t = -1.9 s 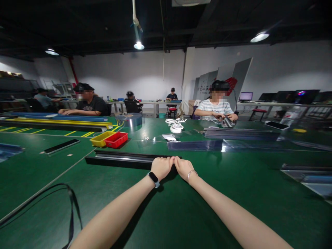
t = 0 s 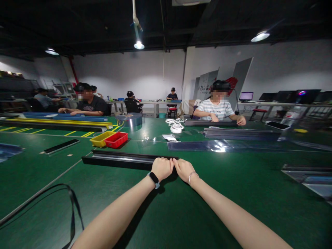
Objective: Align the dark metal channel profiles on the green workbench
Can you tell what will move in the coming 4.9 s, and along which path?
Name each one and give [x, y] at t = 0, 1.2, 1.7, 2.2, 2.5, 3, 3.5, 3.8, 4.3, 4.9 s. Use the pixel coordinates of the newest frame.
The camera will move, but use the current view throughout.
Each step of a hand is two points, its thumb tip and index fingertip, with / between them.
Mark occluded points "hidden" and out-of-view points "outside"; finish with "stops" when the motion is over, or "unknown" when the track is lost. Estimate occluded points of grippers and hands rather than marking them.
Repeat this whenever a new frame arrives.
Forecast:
long dark metal channel profile: [133, 160] [132, 161] [133, 161] [133, 160] [133, 161] [133, 161] [133, 161] [133, 161] [133, 161] [145, 161]
left hand: [173, 161]/[169, 166] [174, 163]/[170, 168] [176, 162]/[171, 167] [176, 164]/[173, 168] [177, 163]/[173, 168] [179, 163]/[175, 167] [174, 162]/[171, 167] [172, 162]/[169, 167] [171, 161]/[168, 165] [166, 158]/[161, 163]
right hand: [174, 161]/[176, 167] [174, 162]/[176, 167] [177, 160]/[175, 163] [177, 159]/[175, 163] [179, 158]/[175, 162] [180, 158]/[176, 161] [179, 158]/[177, 165] [177, 159]/[174, 165] [174, 160]/[175, 165] [182, 158]/[186, 165]

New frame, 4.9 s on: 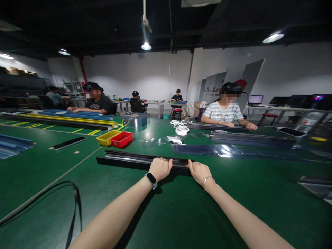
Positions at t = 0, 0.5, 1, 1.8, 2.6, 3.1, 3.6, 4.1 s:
long dark metal channel profile: [149, 163] [152, 163] [160, 164] [167, 165] [177, 166] [183, 166] [186, 167] [186, 167]
left hand: [172, 162]/[166, 166] [178, 162]/[174, 167] [170, 160]/[165, 166] [176, 162]/[172, 166] [177, 164]/[173, 167] [174, 161]/[171, 165] [177, 163]/[172, 166] [179, 164]/[173, 166]
right hand: [189, 162]/[192, 170] [183, 161]/[187, 168] [192, 161]/[196, 169] [186, 161]/[190, 167] [186, 162]/[190, 169] [194, 161]/[198, 170] [188, 162]/[192, 169] [186, 165]/[184, 162]

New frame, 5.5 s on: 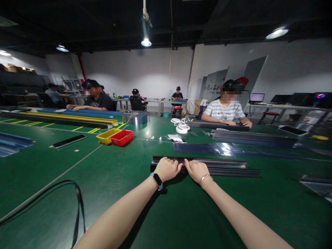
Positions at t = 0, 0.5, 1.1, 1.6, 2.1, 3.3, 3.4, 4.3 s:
long dark metal channel profile: [202, 167] [211, 167] [216, 167] [227, 166] [233, 167] [245, 166] stops
left hand: [182, 165]/[175, 166] [175, 162]/[169, 166] [182, 162]/[176, 167] [181, 172]/[182, 172] [186, 172]/[190, 171] stops
right hand: [186, 162]/[189, 167] [197, 160]/[201, 168] [191, 160]/[193, 167] [202, 160]/[204, 168] [192, 161]/[195, 166] [191, 160]/[195, 166] [191, 160]/[195, 166] [202, 160]/[202, 164]

